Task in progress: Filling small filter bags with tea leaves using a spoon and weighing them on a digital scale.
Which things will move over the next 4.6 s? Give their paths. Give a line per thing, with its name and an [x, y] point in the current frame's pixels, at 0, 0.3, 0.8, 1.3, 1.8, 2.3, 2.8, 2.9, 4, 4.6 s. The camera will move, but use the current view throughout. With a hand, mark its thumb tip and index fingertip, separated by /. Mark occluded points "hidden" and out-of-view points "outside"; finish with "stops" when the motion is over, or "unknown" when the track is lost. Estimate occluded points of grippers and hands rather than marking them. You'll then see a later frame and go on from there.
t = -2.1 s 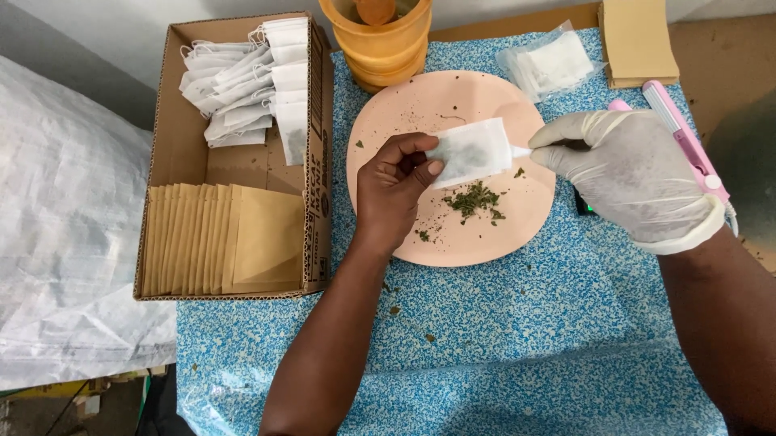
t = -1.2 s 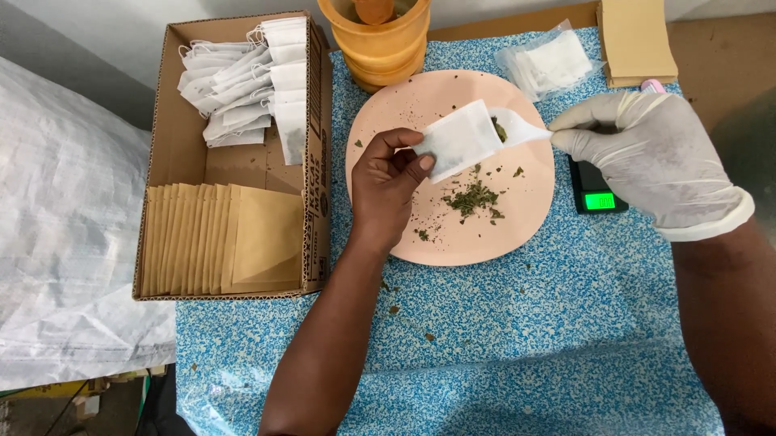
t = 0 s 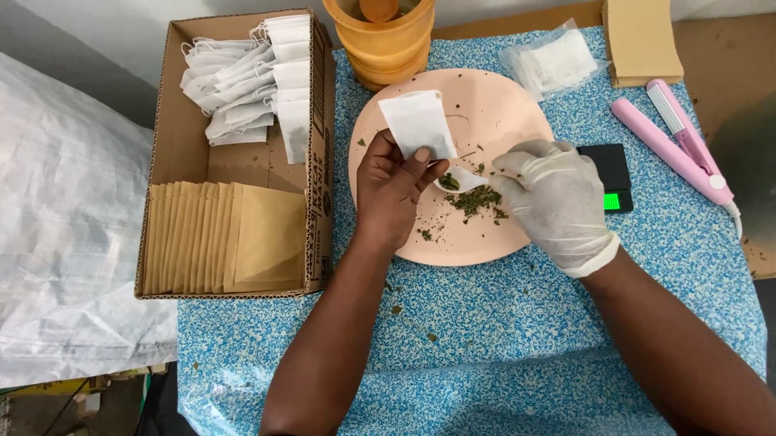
white filter tea bag: [418, 125] [444, 136] [453, 162] [458, 149] [454, 155] [447, 158] [442, 166] [446, 161] stops
left hand: [423, 148]/[420, 135] [440, 157]/[443, 142] [442, 161]/[442, 148] [440, 156]/[447, 135] [434, 153]/[441, 145] [446, 161]/[437, 146] [432, 149]/[441, 152] [435, 151]/[439, 150] [426, 149]/[437, 144] [435, 149]/[441, 146]
right hand: [496, 178]/[493, 167] [474, 160]/[482, 149] [492, 165]/[493, 154] [671, 149]/[658, 139] [643, 155]/[637, 140] [638, 158]/[634, 141] [638, 157]/[634, 143] [638, 156]/[634, 143] [621, 163]/[610, 155] [621, 167]/[618, 146]

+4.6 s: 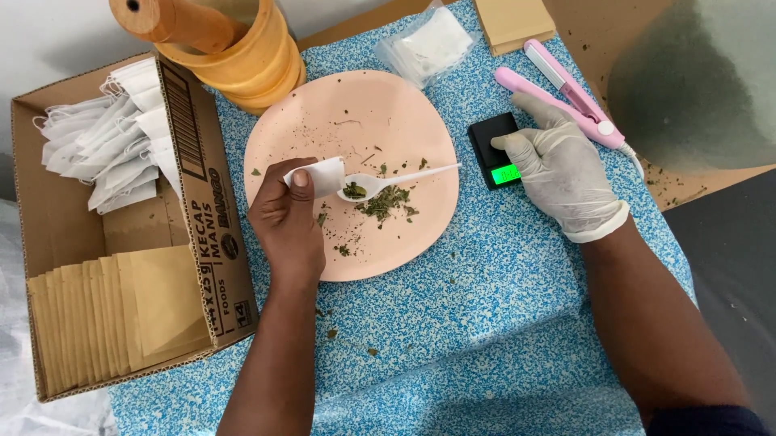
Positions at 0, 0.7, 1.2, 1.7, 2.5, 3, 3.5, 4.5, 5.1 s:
white filter tea bag: [321, 176] [324, 178] [328, 179] [327, 179] [329, 179] [410, 220] [440, 193] [502, 121] [502, 125]
left hand: [301, 172]/[314, 165] [303, 173]/[317, 167] [306, 174]/[317, 168] [307, 173]/[318, 167] [310, 173]/[322, 168] [392, 208]/[402, 199] [384, 200]/[391, 182] [366, 194]/[366, 173] [365, 194]/[365, 173]
right hand: [500, 141]/[496, 119] [567, 102]/[535, 101] [573, 99]/[540, 101] [530, 129]/[523, 140] [532, 131]/[529, 150] [430, 234]/[420, 186] [451, 196]/[450, 185] [527, 123]/[518, 98] [542, 102]/[538, 93]

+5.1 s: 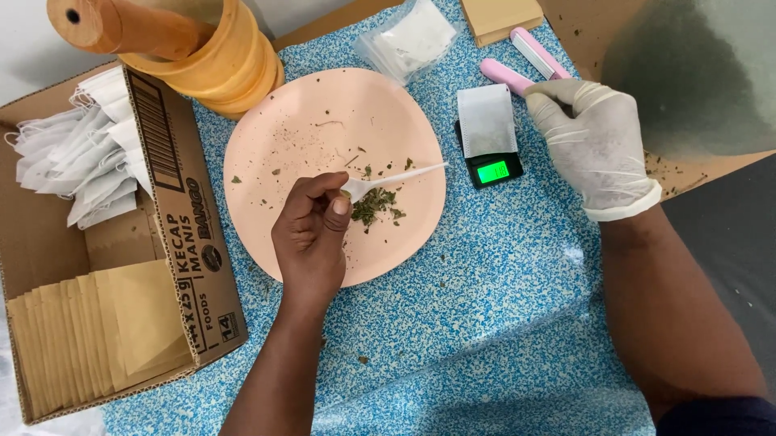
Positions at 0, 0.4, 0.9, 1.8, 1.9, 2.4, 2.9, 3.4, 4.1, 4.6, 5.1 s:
white filter tea bag: [487, 120] [487, 120] [487, 120] [487, 120] [487, 120] [487, 120] [487, 120] [486, 119] [481, 116] [397, 211] [341, 188]
left hand: [343, 200]/[343, 178] [342, 200]/[342, 177] [341, 199]/[341, 176] [340, 199]/[341, 177] [340, 199]/[341, 177] [341, 200]/[342, 178] [341, 200]/[342, 178] [341, 200]/[342, 178] [350, 202]/[349, 178] [389, 220]/[384, 193] [328, 199]/[320, 182]
right hand: [528, 95]/[524, 85] [530, 92]/[529, 81] [532, 92]/[532, 79] [531, 89]/[518, 90] [531, 89]/[519, 86] [530, 89]/[519, 88] [520, 109]/[509, 94] [507, 104]/[503, 92] [513, 104]/[495, 100] [431, 217]/[422, 202] [527, 126]/[495, 122]

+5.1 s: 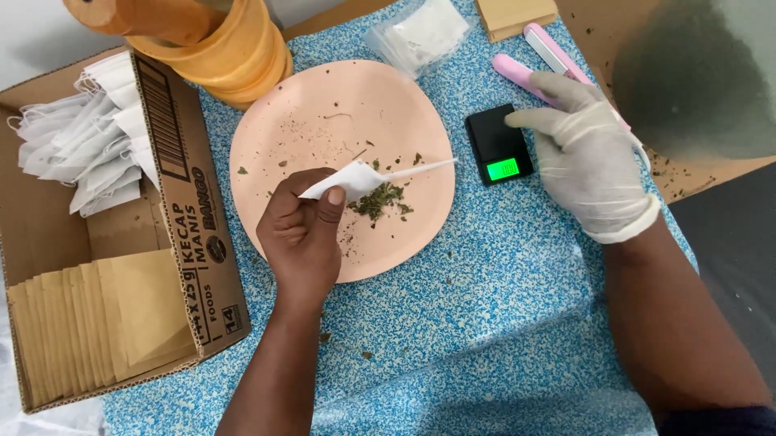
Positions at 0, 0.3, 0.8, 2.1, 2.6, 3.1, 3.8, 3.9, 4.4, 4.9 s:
white filter tea bag: [349, 183] [350, 185] [350, 184] [352, 184] [353, 184] [360, 187] [403, 212] [407, 213] [501, 114] [500, 118]
left hand: [337, 194]/[328, 177] [337, 192]/[331, 178] [338, 193]/[333, 179] [343, 191]/[339, 179] [343, 193]/[337, 179] [350, 194]/[348, 182] [392, 213]/[391, 197] [393, 210]/[391, 197] [371, 204]/[363, 179] [371, 203]/[365, 179]
right hand: [539, 125]/[506, 120] [527, 142]/[498, 135] [524, 146]/[498, 135] [542, 142]/[518, 157] [557, 150]/[521, 156] [552, 144]/[513, 151] [425, 214]/[422, 198] [420, 206]/[425, 201] [521, 121]/[522, 110] [520, 121]/[509, 117]

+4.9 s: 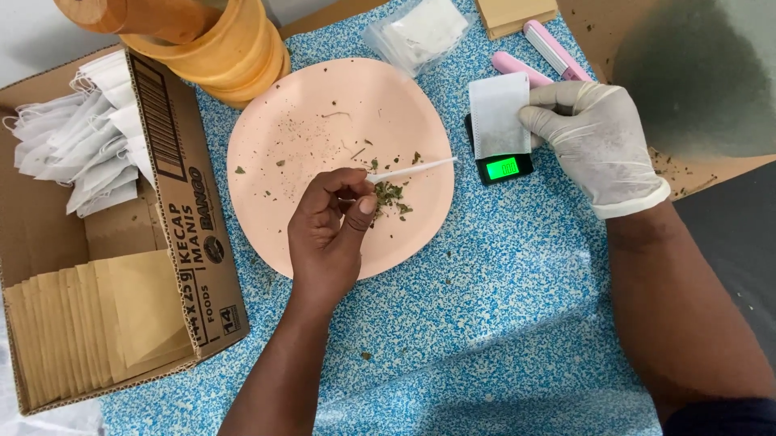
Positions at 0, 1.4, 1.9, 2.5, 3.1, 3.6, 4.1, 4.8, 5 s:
white filter tea bag: [501, 115] [500, 118] [500, 118] [500, 118] [500, 118] [498, 119] [499, 117] [414, 186] [394, 197]
left hand: [370, 201]/[364, 177] [369, 200]/[363, 177] [370, 200]/[363, 176] [368, 201]/[363, 178] [369, 200]/[363, 177] [369, 201]/[363, 178] [367, 201]/[361, 178] [400, 216]/[387, 176] [376, 209]/[372, 190]
right hand: [520, 118]/[510, 114] [556, 80]/[547, 79] [556, 81]/[548, 77] [552, 80]/[548, 74] [547, 85]/[544, 74] [524, 103]/[523, 77] [524, 105]/[520, 77] [439, 201]/[448, 148] [426, 209]/[428, 156]

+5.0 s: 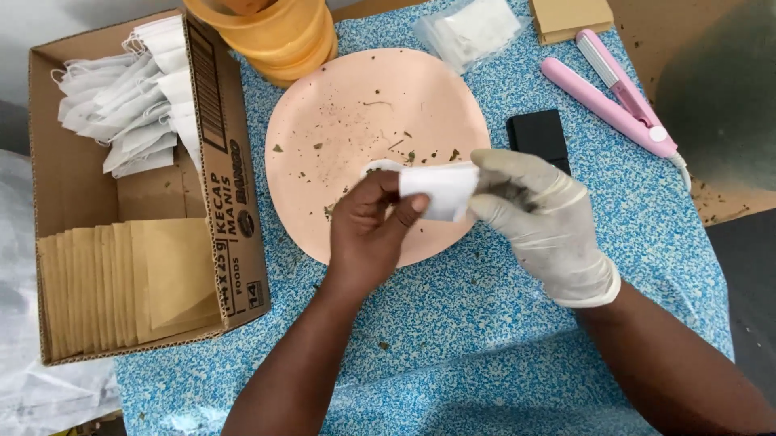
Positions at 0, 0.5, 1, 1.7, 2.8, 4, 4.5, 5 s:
white filter tea bag: [439, 191] [340, 155] [332, 155] [358, 175] [392, 155] [395, 156] [392, 157] [383, 153]
white plastic spoon: [388, 165] [388, 165] [391, 180] [387, 155] [424, 151] [423, 158] [427, 151] [438, 139]
left hand: [422, 201]/[419, 182] [316, 159]/[325, 154] [301, 154]/[315, 153] [333, 172]/[348, 174] [368, 185]/[352, 160] [372, 188]/[359, 158] [369, 186]/[358, 155] [360, 182]/[346, 150]
right hand: [472, 207]/[480, 154] [442, 195]/[437, 169] [442, 175]/[437, 166] [450, 127]/[453, 131] [464, 137]/[460, 127] [457, 147]/[451, 146] [478, 140]/[463, 137] [492, 135]/[485, 120]

